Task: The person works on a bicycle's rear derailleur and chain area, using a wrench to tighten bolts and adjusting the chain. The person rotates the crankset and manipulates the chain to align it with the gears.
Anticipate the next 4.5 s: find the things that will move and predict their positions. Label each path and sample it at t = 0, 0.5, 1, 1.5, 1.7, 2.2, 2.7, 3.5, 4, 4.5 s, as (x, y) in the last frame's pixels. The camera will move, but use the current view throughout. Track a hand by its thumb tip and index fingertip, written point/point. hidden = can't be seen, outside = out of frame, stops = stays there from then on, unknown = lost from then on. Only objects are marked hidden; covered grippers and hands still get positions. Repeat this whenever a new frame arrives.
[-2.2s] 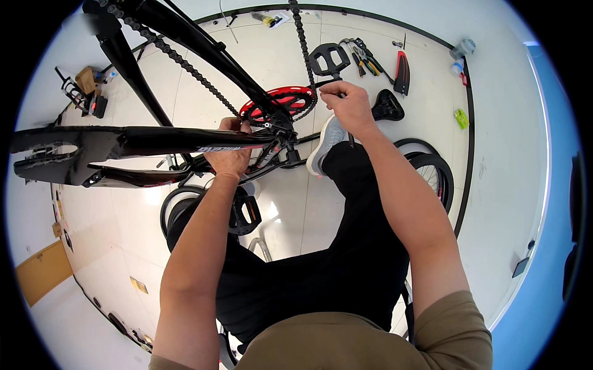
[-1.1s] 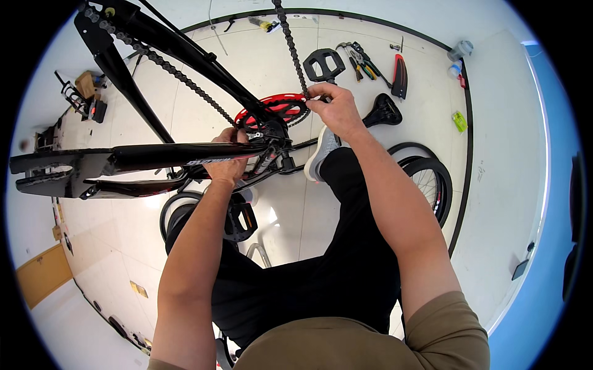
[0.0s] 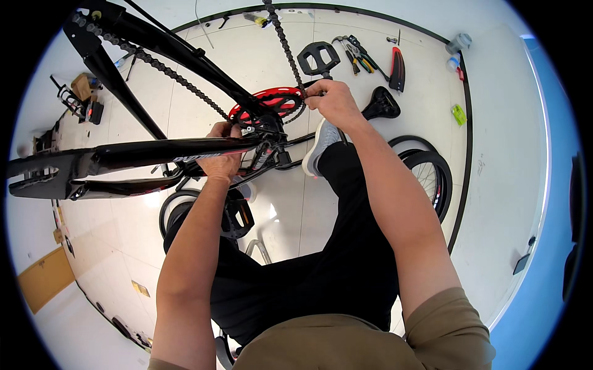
bicycle chain: (288, 54) (281, 49) (273, 42) (269, 44) (274, 45) (270, 47) (268, 45) (268, 43) (263, 38) (267, 35)
adjustable wrench: (343, 137) hidden hidden hidden hidden hidden hidden (302, 157) (279, 171) (287, 168)
right hand: (309, 102)/(309, 96) (304, 104)/(308, 99) (306, 103)/(310, 97) (305, 105)/(307, 99) (305, 105)/(307, 99) (306, 103)/(305, 98) (309, 108)/(305, 102) (297, 115)/(293, 111) (281, 124)/(278, 117) (274, 124)/(271, 119)

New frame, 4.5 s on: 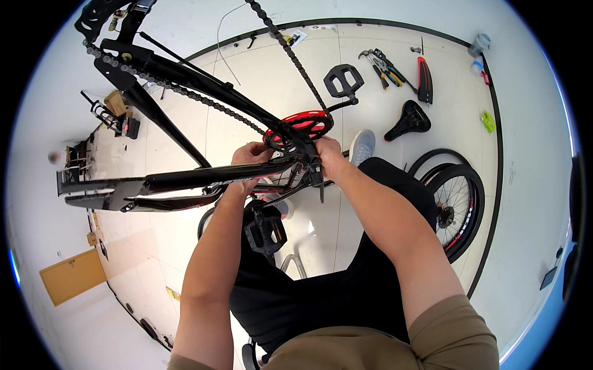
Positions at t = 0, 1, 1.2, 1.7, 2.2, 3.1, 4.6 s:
bicycle chain: (293, 58) (274, 107) (276, 108) (350, 38) (250, 38) (275, 117) (279, 56)
adjustable wrench: (322, 187) hidden hidden hidden hidden hidden (332, 131)
left hand: (270, 152)/(270, 150) (261, 150)/(261, 145) (280, 151)/(275, 146) (287, 150)/(284, 147) (287, 146)/(284, 137) (279, 149)/(273, 146) (274, 163)/(279, 150)
right hand: (308, 144)/(305, 140) (316, 142)/(309, 141) (317, 138)/(314, 138) (318, 141)/(318, 142) (319, 140)/(317, 139) (314, 141)/(313, 137) (331, 138)/(334, 135)

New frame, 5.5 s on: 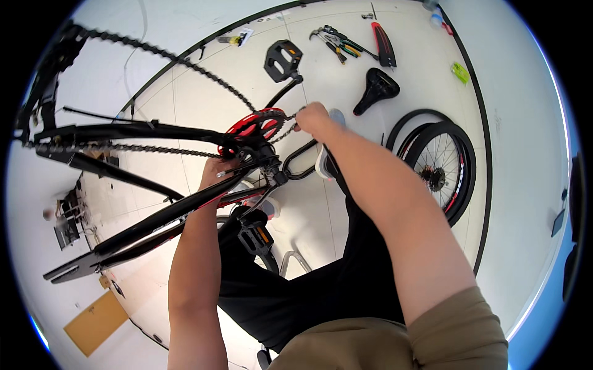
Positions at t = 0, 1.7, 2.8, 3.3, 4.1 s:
left hand: (239, 165)/(240, 160) (235, 155)/(234, 158) (234, 151)/(234, 152) stops
right hand: (299, 122)/(302, 126) (283, 74)/(278, 92) (273, 73)/(268, 96) (257, 88)/(252, 100) (244, 101)/(243, 113)

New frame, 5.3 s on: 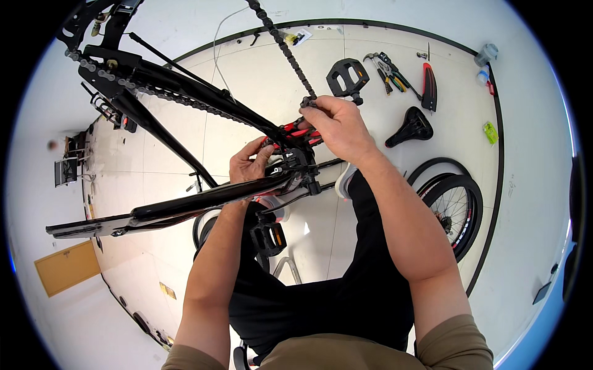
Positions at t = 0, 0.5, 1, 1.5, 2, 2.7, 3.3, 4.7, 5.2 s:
bicycle chain: (292, 61) (282, 62) (280, 63) (296, 60) (296, 58) (292, 57) (291, 58) (277, 65) (298, 67)
left hand: (272, 148)/(271, 139) (266, 144)/(268, 138) (266, 144)/(268, 139) (266, 142)/(271, 140) (275, 132)/(278, 140) (282, 133)/(286, 137) (282, 137)/(285, 141) (271, 133)/(282, 134) (280, 135)/(286, 137)
right hand: (305, 110)/(302, 117) (298, 116)/(299, 118) (299, 120)/(297, 119) (306, 122)/(300, 118) (312, 121)/(306, 117) (307, 126)/(303, 124) (301, 125)/(295, 115) (300, 128)/(298, 124) (324, 102)/(319, 94)

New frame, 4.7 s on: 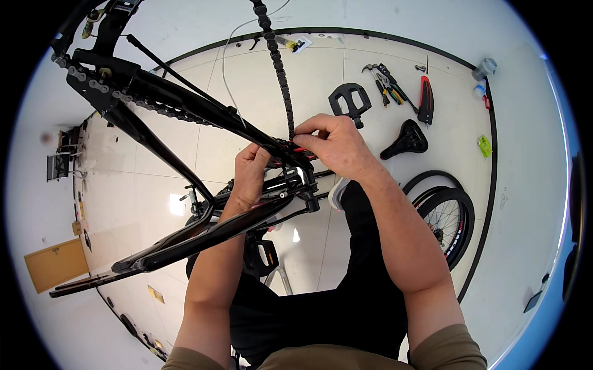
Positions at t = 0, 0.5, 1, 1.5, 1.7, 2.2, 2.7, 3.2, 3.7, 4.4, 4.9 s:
bicycle chain: (281, 74) (301, 78) (316, 68) (294, 73) (281, 74) (285, 76) (283, 80) (290, 83) (293, 78) (289, 74) (290, 73)
adjustable wrench: hidden (344, 151) (372, 165) (353, 147) (337, 138) (339, 128) (335, 120) (331, 121) (320, 130) (324, 123) (323, 123)
left hand: (270, 144)/(280, 145) (278, 146)/(285, 148) (280, 148)/(283, 150) (276, 148)/(280, 154) (275, 150)/(279, 155) (272, 150)/(277, 159) (272, 151)/(276, 157) (271, 150)/(278, 155) (263, 149)/(278, 150) (257, 146)/(271, 135) (271, 147)/(275, 140)
right hand: (301, 141)/(298, 136) (327, 117)/(322, 108) (396, 106)/(393, 102) (347, 123)/(344, 110) (317, 136)/(313, 122) (320, 126)/(320, 123) (318, 135)/(321, 135) (314, 139)/(318, 140) (314, 142)/(317, 148) (313, 135)/(317, 145) (315, 136)/(322, 148)

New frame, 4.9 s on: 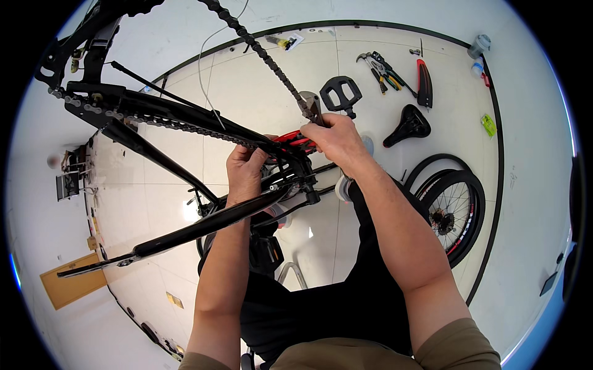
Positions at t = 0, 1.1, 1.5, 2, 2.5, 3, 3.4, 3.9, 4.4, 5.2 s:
bicycle chain: (277, 71) (295, 69) (285, 72) (285, 74) (281, 74) (272, 77) (266, 77) stops
left hand: (267, 145)/(270, 138) (265, 146)/(273, 145) (260, 151)/(269, 144) (263, 157)/(263, 149) (265, 147)/(271, 134) (262, 143)/(261, 133) (265, 145)/(266, 134) (267, 149)/(267, 133) (269, 149)/(272, 138) (271, 146)/(274, 139)
right hand: (308, 130)/(317, 141) (306, 130)/(311, 134) (311, 127)/(315, 138) (316, 134)/(310, 132) (300, 133)/(309, 135) (296, 136)/(308, 136) stops

